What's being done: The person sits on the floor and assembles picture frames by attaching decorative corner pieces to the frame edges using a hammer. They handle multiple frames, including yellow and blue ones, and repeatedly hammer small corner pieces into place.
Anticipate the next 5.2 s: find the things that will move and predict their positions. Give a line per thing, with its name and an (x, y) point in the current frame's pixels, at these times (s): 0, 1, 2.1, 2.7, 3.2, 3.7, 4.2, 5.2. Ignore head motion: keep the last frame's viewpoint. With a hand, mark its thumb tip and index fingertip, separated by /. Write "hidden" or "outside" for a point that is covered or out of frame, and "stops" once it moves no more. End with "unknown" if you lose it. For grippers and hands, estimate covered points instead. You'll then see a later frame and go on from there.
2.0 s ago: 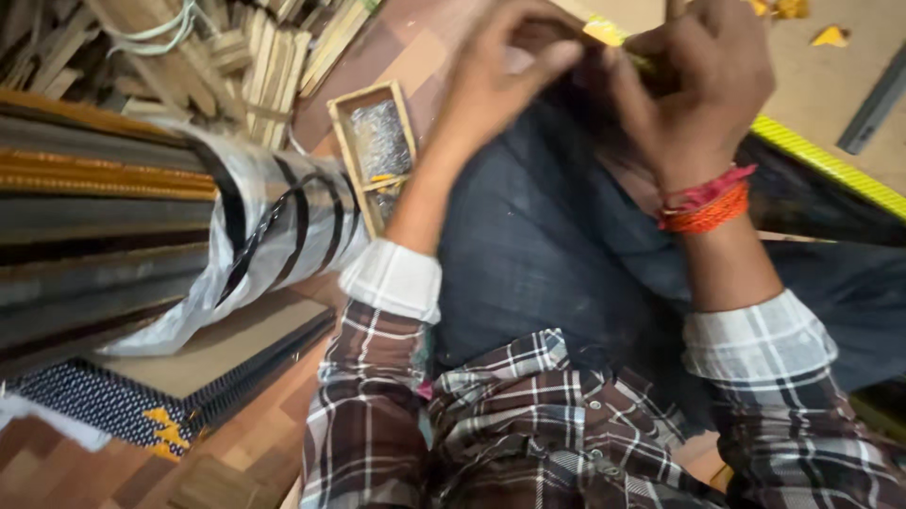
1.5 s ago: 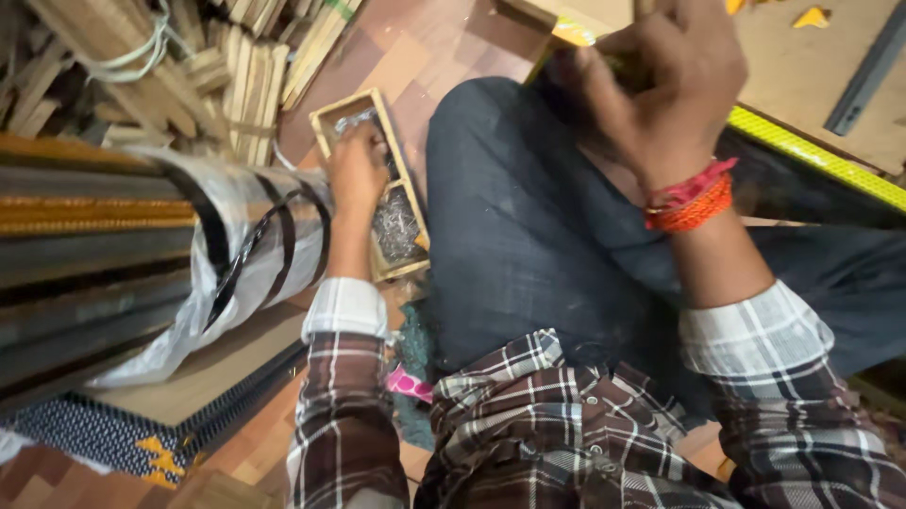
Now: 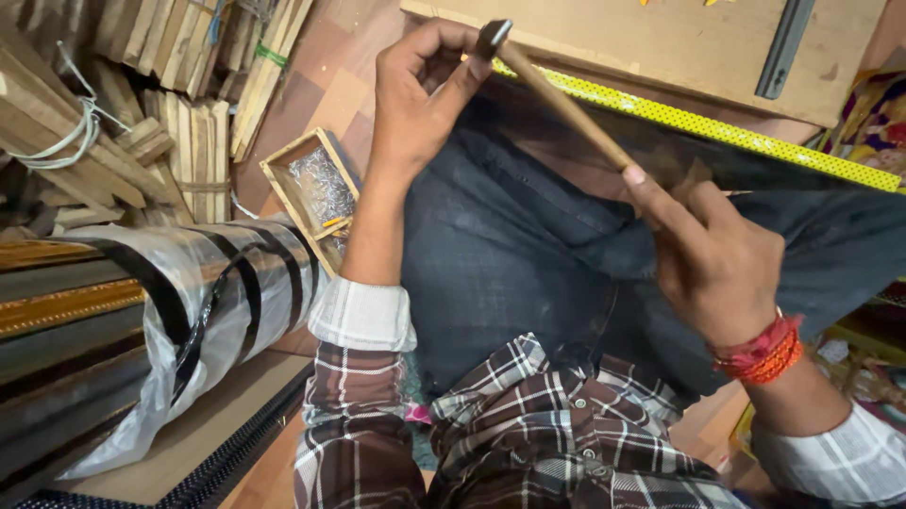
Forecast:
yellow-edged picture frame: (665, 144) (662, 140) (559, 97) (479, 59) (492, 57) (491, 57) (500, 57) (501, 54)
wooden-handled hammer: (587, 130) (601, 118) (586, 258) (602, 302) stops
gold corner piece: outside outside outside outside (700, 87) (691, 85) (681, 105) (691, 98)
left hand: (485, 61)/(483, 46) (497, 74)/(472, 32) (373, 1)/outside (591, 136)/(592, 94) (667, 100)/(715, 45) (660, 100)/(701, 58) (632, 108)/(692, 76) (464, 63)/(457, 31)
right hand: (673, 225)/(644, 179) (664, 217)/(654, 169) (653, 300)/(639, 267) outside (723, 88)/(739, 68) (697, 94)/(711, 76) (687, 116)/(710, 99) (696, 116)/(713, 103)

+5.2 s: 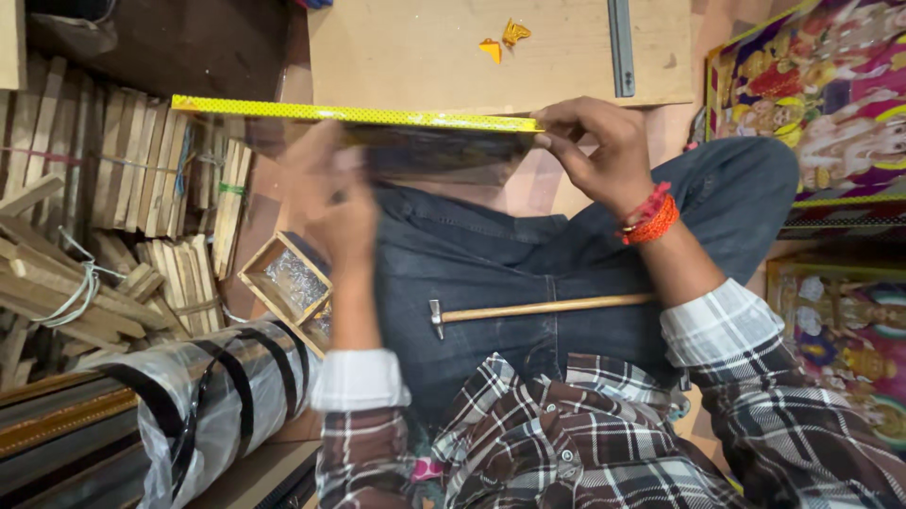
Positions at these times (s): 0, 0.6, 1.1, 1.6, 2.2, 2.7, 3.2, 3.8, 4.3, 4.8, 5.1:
yellow-edged picture frame: (371, 139) (379, 123) (378, 121) (406, 145) (397, 138) (361, 136) (380, 138) (382, 152) (374, 155) stops
wooden-handled hammer: (538, 307) (538, 307) (538, 307) (538, 307) (538, 307) (538, 307) (538, 307) (624, 195) (598, 193) (626, 190) (617, 189)
gold corner piece: (528, 124) (524, 120) (522, 118) (513, 132) (516, 139) (511, 149) (534, 141) (534, 129) stops
left hand: (347, 153)/(331, 134) (301, 259)/(297, 257) (300, 224)/(291, 222) (258, 259)/(255, 246) (292, 269)/(287, 267) (471, 156)/(472, 143) (509, 150)/(517, 138) (520, 137)/(517, 130) (517, 136)/(511, 128) (515, 142)/(505, 92) (517, 144)/(505, 93)
right hand: (539, 135)/(545, 122) (538, 134)/(542, 129) (532, 129)/(537, 128) (538, 149)/(534, 145) (530, 147)/(534, 149) (519, 161)/(527, 158) (537, 189)/(541, 156) (655, 278)/(659, 234) (654, 265)/(648, 224) stops

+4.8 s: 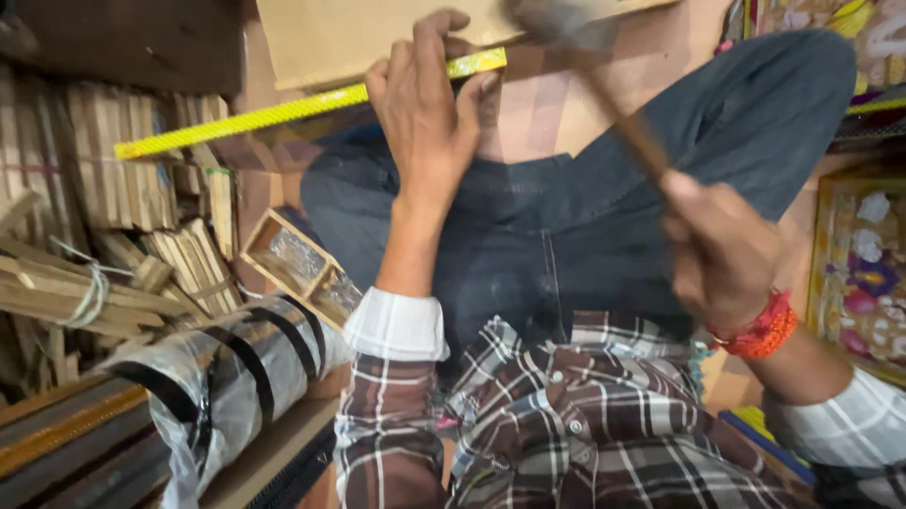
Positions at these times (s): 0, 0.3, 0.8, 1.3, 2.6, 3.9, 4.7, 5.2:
yellow-edged picture frame: (314, 122) (315, 125) (320, 127) (319, 130) (490, 105) (506, 107) (494, 126) (501, 120)
wooden-handled hammer: (623, 120) (613, 119) (579, 117) (586, 128) hidden outside (469, 110) (489, 112)
left hand: (485, 75)/(458, 15) (487, 78)/(458, 15) (486, 79)/(460, 15) (504, 78)/(479, 55) (320, 85)/(297, 61) (261, 180)/(253, 169) (320, 106)/(313, 96) (321, 98)/(306, 70)
right hand: (667, 205)/(659, 164) (665, 205)/(657, 165) (648, 211)/(623, 165) (647, 218)/(635, 173) (334, 74)/(350, 60) (337, 72)/(371, 54) (583, 193)/(529, 131) (632, 218)/(579, 162)

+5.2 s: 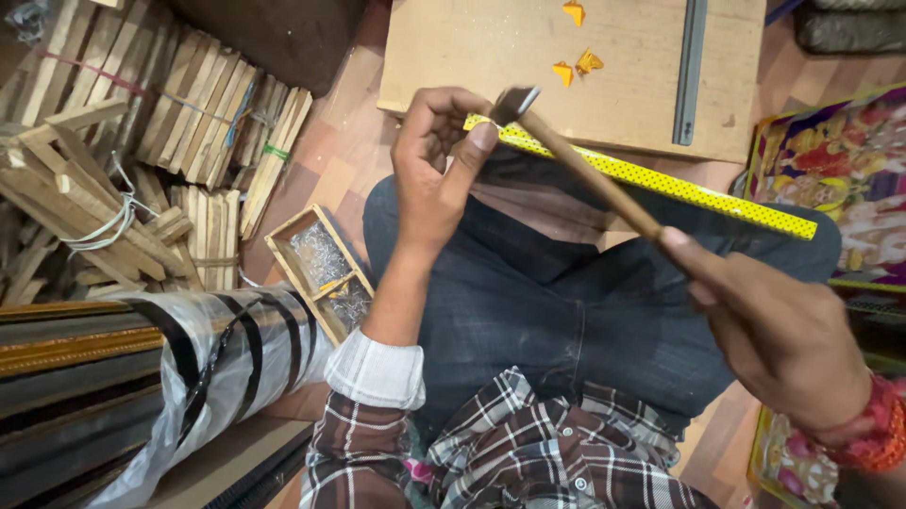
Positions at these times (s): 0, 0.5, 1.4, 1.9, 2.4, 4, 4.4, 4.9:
yellow-edged picture frame: (630, 195) (625, 183) (634, 187) (633, 186) (445, 140) hidden (487, 129) (482, 125)
wooden-handled hammer: (606, 188) (601, 180) (591, 165) (599, 190) (579, 348) (591, 353) stops
gold corner piece: (589, 62) (589, 62) (589, 62) (589, 62) (589, 62) hidden (527, 110) (531, 123)
left hand: (489, 130)/(480, 105) (505, 135)/(488, 104) (505, 134)/(485, 101) (504, 134)/(483, 99) (303, 71)/(288, 58) (555, 115)/(569, 89) (577, 117)/(610, 85) (586, 126)/(615, 107)
right hand: (709, 302)/(693, 244) (702, 284)/(680, 225) (695, 286)/(664, 222) (699, 294)/(680, 237) (631, 312)/(626, 300) (589, 159)/(592, 116) (625, 125)/(636, 102) (626, 139)/(639, 122)

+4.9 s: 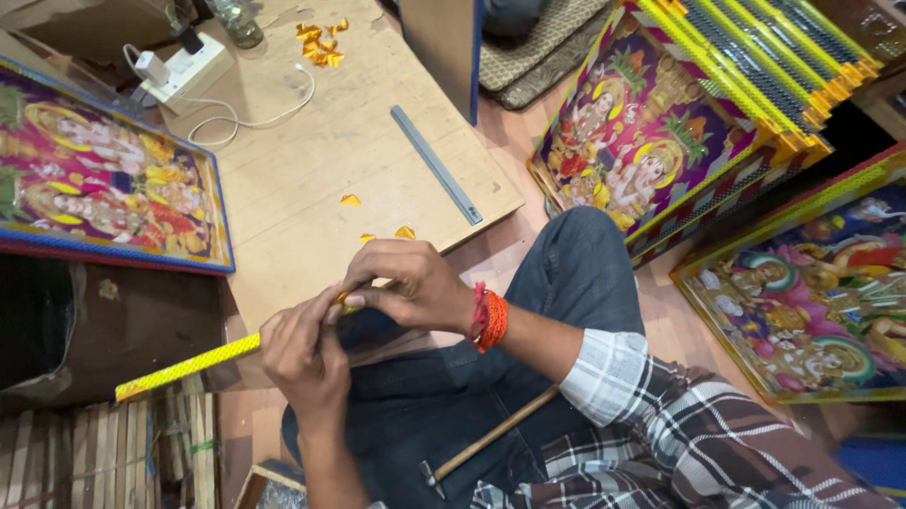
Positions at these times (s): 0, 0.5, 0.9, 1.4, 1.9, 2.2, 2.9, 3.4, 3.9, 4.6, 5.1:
yellow-edged picture frame: (248, 365) (275, 336) (263, 341) (259, 348) (239, 365) (252, 359) (256, 360) (256, 360) (253, 367) (249, 370) (244, 368)
wooden-handled hammer: (498, 431) (498, 431) (498, 431) (498, 431) (498, 431) (498, 431) (490, 319) (470, 347) (485, 308) (470, 307) (535, 263)
gold corner piece: (344, 300) (382, 280) (385, 263) (385, 268) (386, 290) (388, 302) (391, 313) (388, 312) (392, 311) (385, 307) (389, 304)
left hand: (333, 304)/(335, 285) (273, 350)/(255, 332) (283, 489)/(278, 483) (278, 495)/(267, 503) (322, 343)/(315, 334) (354, 323)/(352, 313) (366, 323)/(358, 318) (365, 324)/(355, 319) (366, 325)/(358, 320) (367, 328)/(332, 303) (364, 325)/(321, 309)
right hand: (354, 298)/(349, 287) (374, 296)/(375, 286) (370, 275)/(369, 265) (372, 280)/(365, 275) (376, 310)/(371, 304) (411, 318)/(393, 303) (533, 356)/(514, 323) (515, 394)/(497, 359) (540, 338)/(515, 313) (555, 330)/(525, 315) (560, 310)/(524, 299)

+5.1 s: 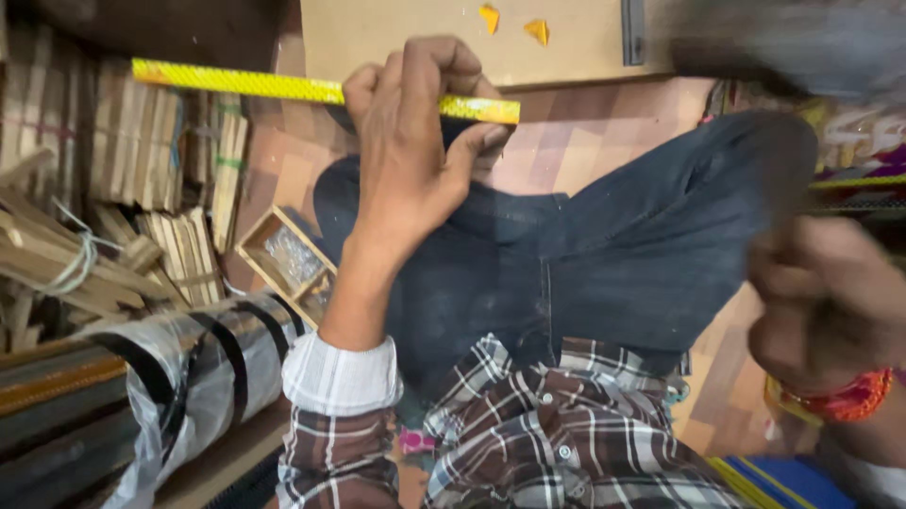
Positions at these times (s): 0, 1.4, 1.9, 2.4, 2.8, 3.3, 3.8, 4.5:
yellow-edged picture frame: (328, 99) (318, 102) (484, 112) (531, 142) (512, 135) (521, 124) (518, 131) (525, 113)
wooden-handled hammer: (786, 163) (626, 170) (678, 103) (332, 53) (338, 52) (341, 55) (352, 67) (431, 154)
left hand: (493, 123)/(460, 67) (511, 131)/(474, 92) (358, 53)/(314, 27) (360, 100)/(360, 106) (283, 228)/(278, 225) (296, 245)/(287, 243) (335, 126)/(328, 120) (350, 111)/(346, 102)
right hand: (754, 240)/(736, 204) (708, 257)/(686, 200) (663, 222)/(685, 146) (350, 135)/(363, 109) (352, 124)/(373, 106) (357, 126)/(373, 102) (368, 126)/(380, 113) (533, 207)/(476, 168)

